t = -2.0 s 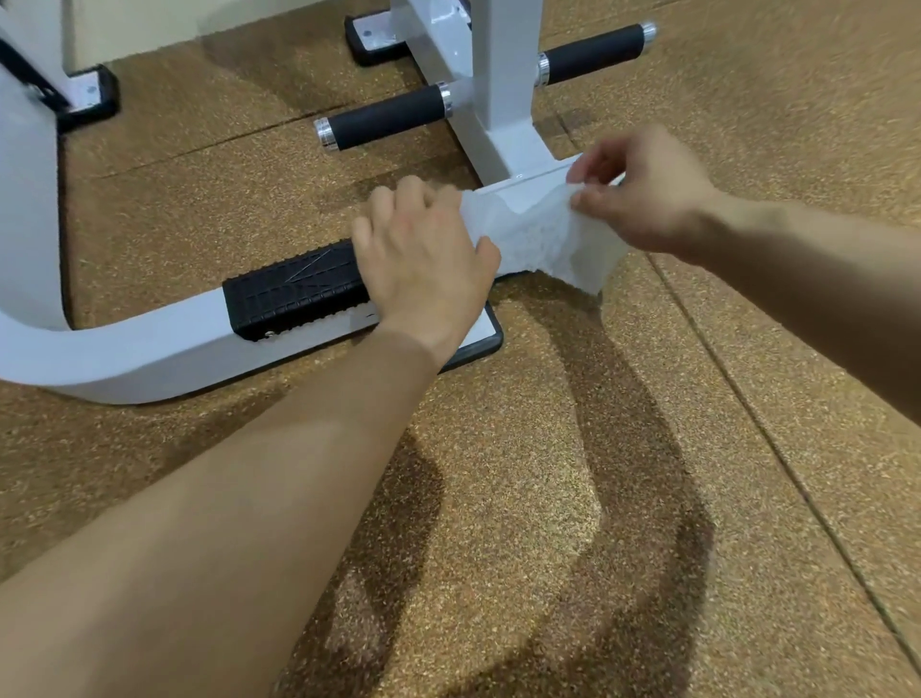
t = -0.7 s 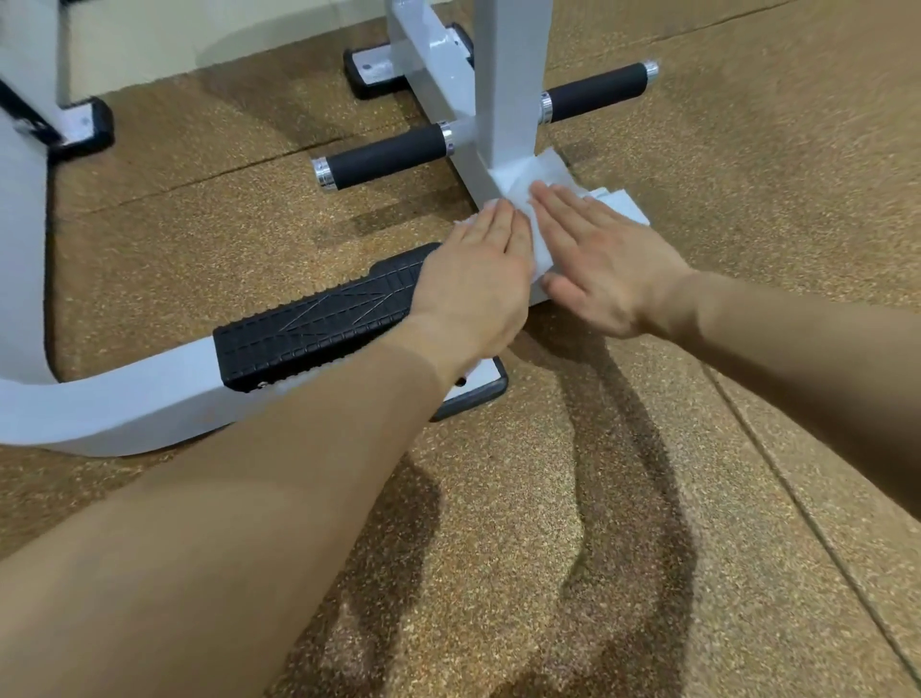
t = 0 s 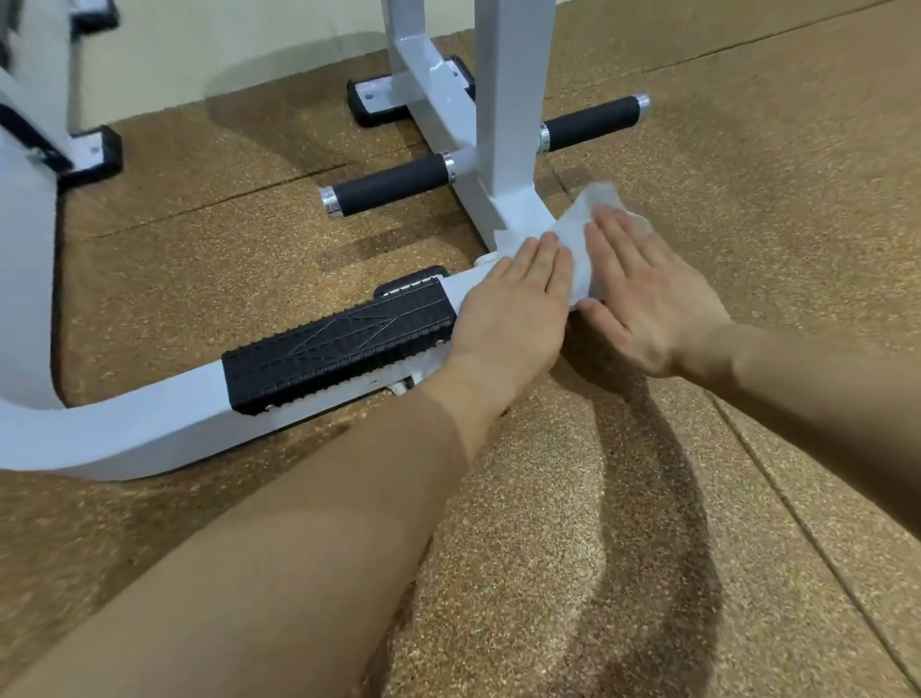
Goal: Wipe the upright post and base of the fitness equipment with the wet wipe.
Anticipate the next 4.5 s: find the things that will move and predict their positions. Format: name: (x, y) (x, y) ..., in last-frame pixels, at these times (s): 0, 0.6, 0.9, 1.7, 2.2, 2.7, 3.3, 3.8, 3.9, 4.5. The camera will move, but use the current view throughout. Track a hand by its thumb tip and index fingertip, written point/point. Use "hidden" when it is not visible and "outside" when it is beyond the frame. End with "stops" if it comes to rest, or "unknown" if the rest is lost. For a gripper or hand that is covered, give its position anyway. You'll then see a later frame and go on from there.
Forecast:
white wet wipe: (573, 242) (534, 286) (569, 272) (580, 263) (505, 296) (588, 256) (512, 296) (497, 259) (500, 211) outside
left hand: (542, 291)/(560, 235) (469, 327)/(505, 270) (504, 291)/(543, 235) (540, 262)/(571, 224) (455, 298)/(492, 265) (552, 259)/(588, 221) (475, 292)/(468, 305) (428, 252)/(429, 255) (457, 187)/(434, 202) outside
right hand: (583, 294)/(595, 223) (563, 371)/(544, 301) (599, 351)/(591, 274) (570, 273)/(602, 286) (471, 320)/(507, 320) (603, 255)/(609, 272) (526, 311)/(565, 265) (555, 219)/(574, 208) (553, 172)/(573, 167) outside

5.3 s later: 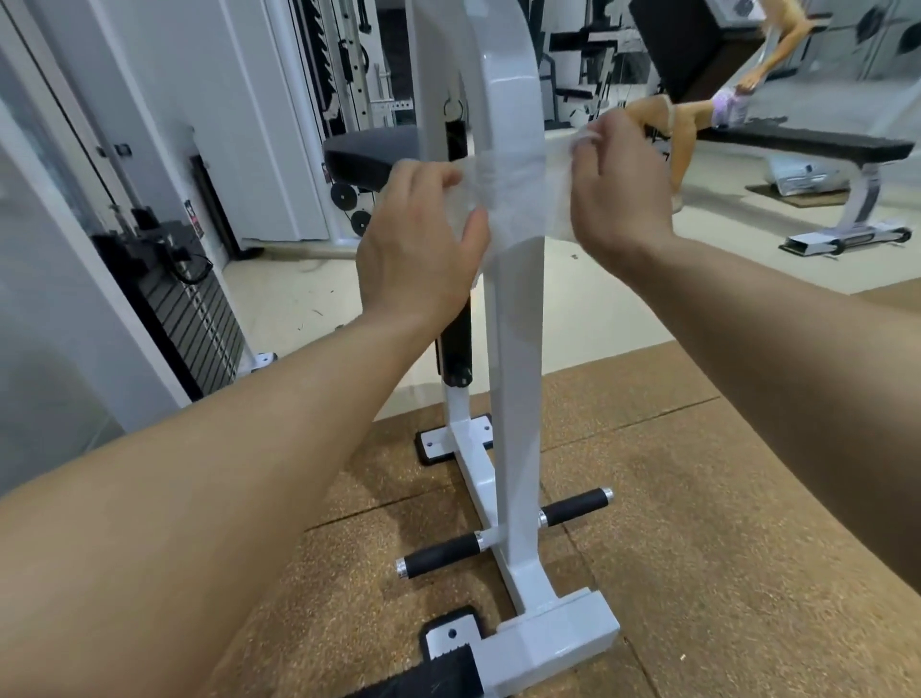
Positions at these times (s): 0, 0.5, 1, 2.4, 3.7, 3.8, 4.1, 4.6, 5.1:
white wet wipe: (518, 184) (518, 139) (512, 120) (487, 35) (516, 202) (512, 131) (517, 268) (517, 318) (515, 311)
left hand: (475, 200)/(454, 170) (500, 106)/(474, 97) (489, 106)/(472, 106) outside (498, 182)/(471, 142) (496, 113)/(470, 86) (508, 254)/(479, 218) (514, 305)/(483, 269) (510, 311)/(477, 274)
right hand: (595, 127)/(580, 146) (547, 98)/(553, 114) (537, 89)/(545, 97) outside/(462, 23) (529, 178)/(507, 166) (528, 106)/(501, 105) (530, 244)/(503, 231) (528, 296)/(502, 283) (531, 294)/(512, 281)

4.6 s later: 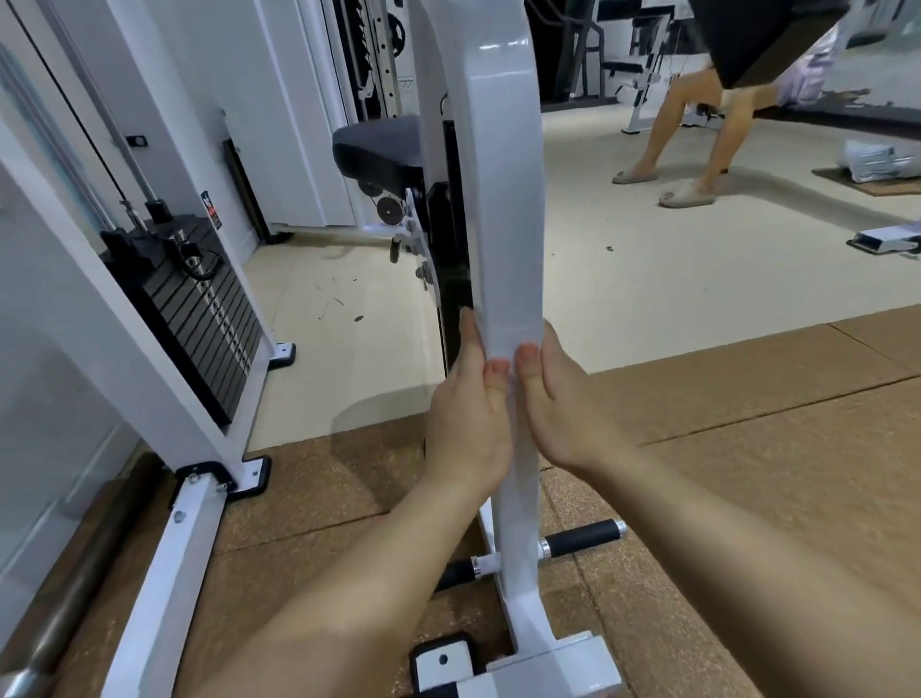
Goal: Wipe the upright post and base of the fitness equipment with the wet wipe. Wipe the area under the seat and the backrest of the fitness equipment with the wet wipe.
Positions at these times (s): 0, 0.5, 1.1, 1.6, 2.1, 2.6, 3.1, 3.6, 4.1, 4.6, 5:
white wet wipe: (511, 357) (511, 346) (517, 518) (517, 577) (512, 417) (512, 370) (516, 553) (519, 603) outside hidden hidden
left hand: (507, 343)/(476, 297) (502, 349)/(469, 301) (514, 518)/(490, 489) (518, 582)/(487, 535) (506, 417)/(485, 396) (500, 371)/(468, 332) (514, 554)/(495, 537) (503, 604)/(491, 591) outside unknown
right hand: (522, 335)/(497, 314) (528, 330)/(510, 309) (525, 509)/(512, 491) (522, 577)/(529, 531) (526, 410)/(502, 396) (527, 367)/(500, 362) (520, 549)/(517, 528) (537, 601)/(551, 603) outside unknown

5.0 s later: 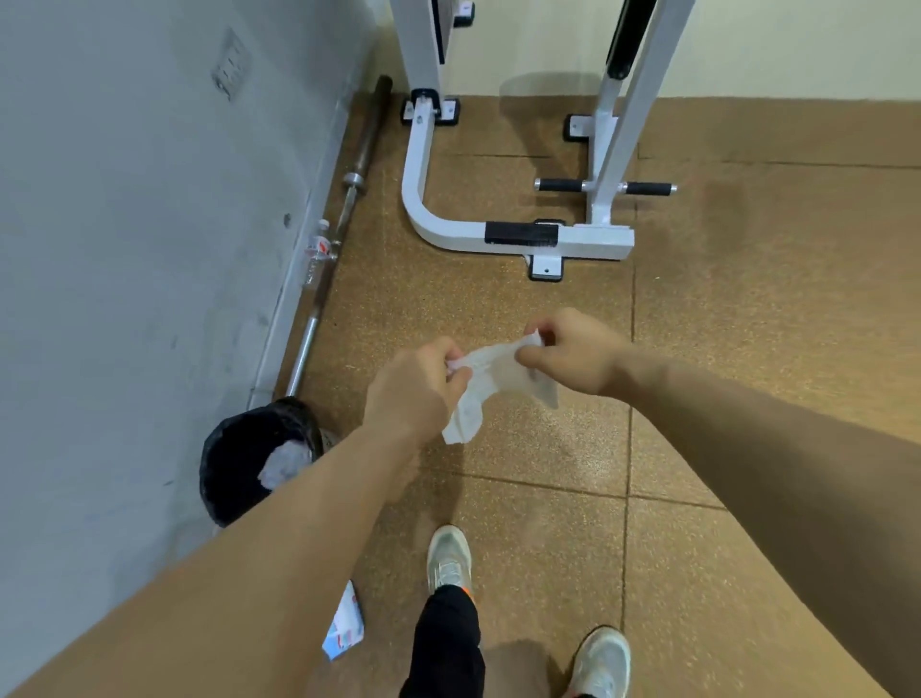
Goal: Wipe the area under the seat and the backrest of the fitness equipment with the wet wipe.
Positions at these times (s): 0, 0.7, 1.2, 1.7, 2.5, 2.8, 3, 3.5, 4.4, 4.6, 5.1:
white wet wipe: (497, 374) hidden hidden outside outside outside outside outside outside outside outside

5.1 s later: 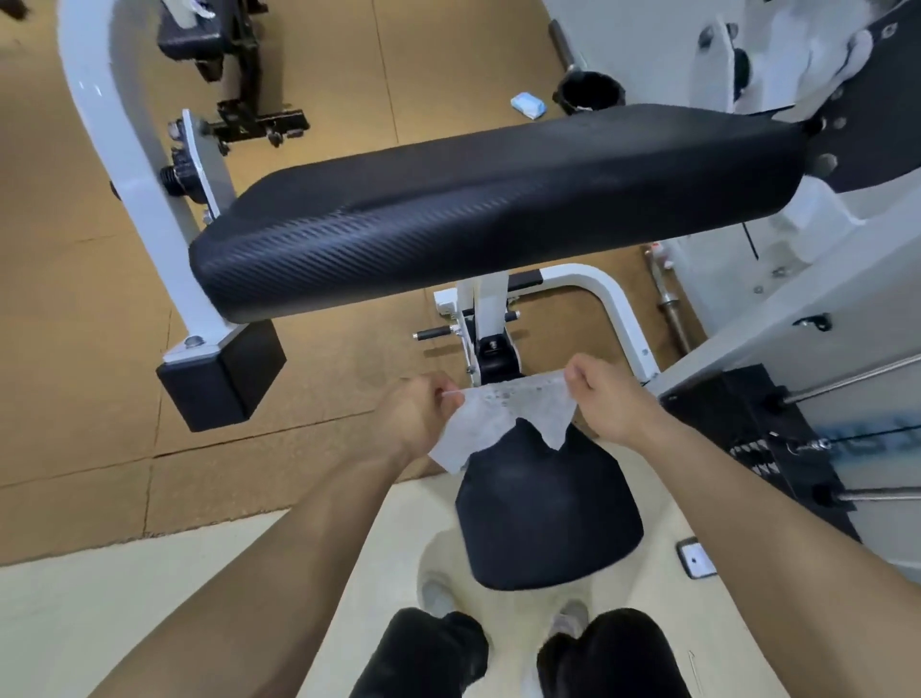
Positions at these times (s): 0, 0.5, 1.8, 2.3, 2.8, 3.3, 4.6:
white wet wipe: (507, 407) (494, 314) (494, 291) (501, 287) (493, 270) (492, 257) (490, 292)
left hand: (456, 388)/(457, 400) (457, 303)/(459, 306) (465, 276)/(458, 280) (483, 283)/(474, 264) (478, 265)/(464, 236) (482, 256)/(476, 240) (482, 298)/(485, 307)
right hand: (574, 369)/(577, 395) (539, 286)/(545, 304) (505, 275)/(539, 270) (514, 267)/(536, 268) (503, 259)/(494, 239) (502, 249)/(489, 251) (496, 293)/(492, 294)

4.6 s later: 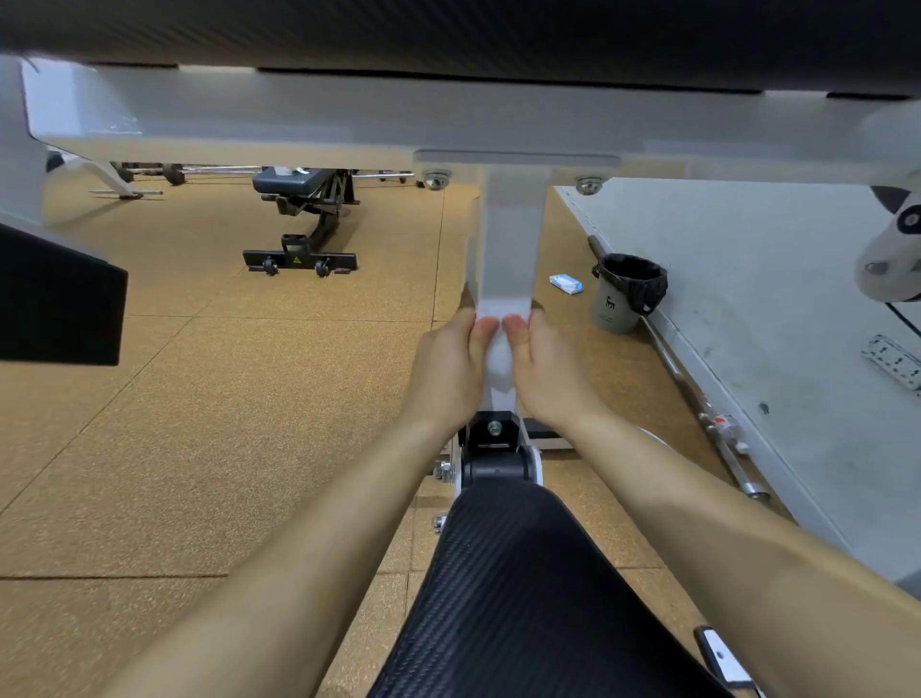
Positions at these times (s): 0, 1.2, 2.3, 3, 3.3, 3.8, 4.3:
white wet wipe: (501, 314) (532, 145) (505, 127) (439, 113) (361, 84) (105, 86) (170, 96)
left hand: (485, 318)/(488, 341) (505, 185)/(491, 153) (465, 166)/(467, 108) (406, 180)/(405, 110) (349, 156)/(344, 86) (125, 146)/(76, 71) (186, 165)/(146, 92)
right hand: (511, 314)/(504, 329) (583, 188)/(575, 161) (500, 202)/(543, 115) (454, 215)/(483, 116) (385, 207)/(403, 96) (194, 227)/(144, 97) (259, 227)/(212, 103)

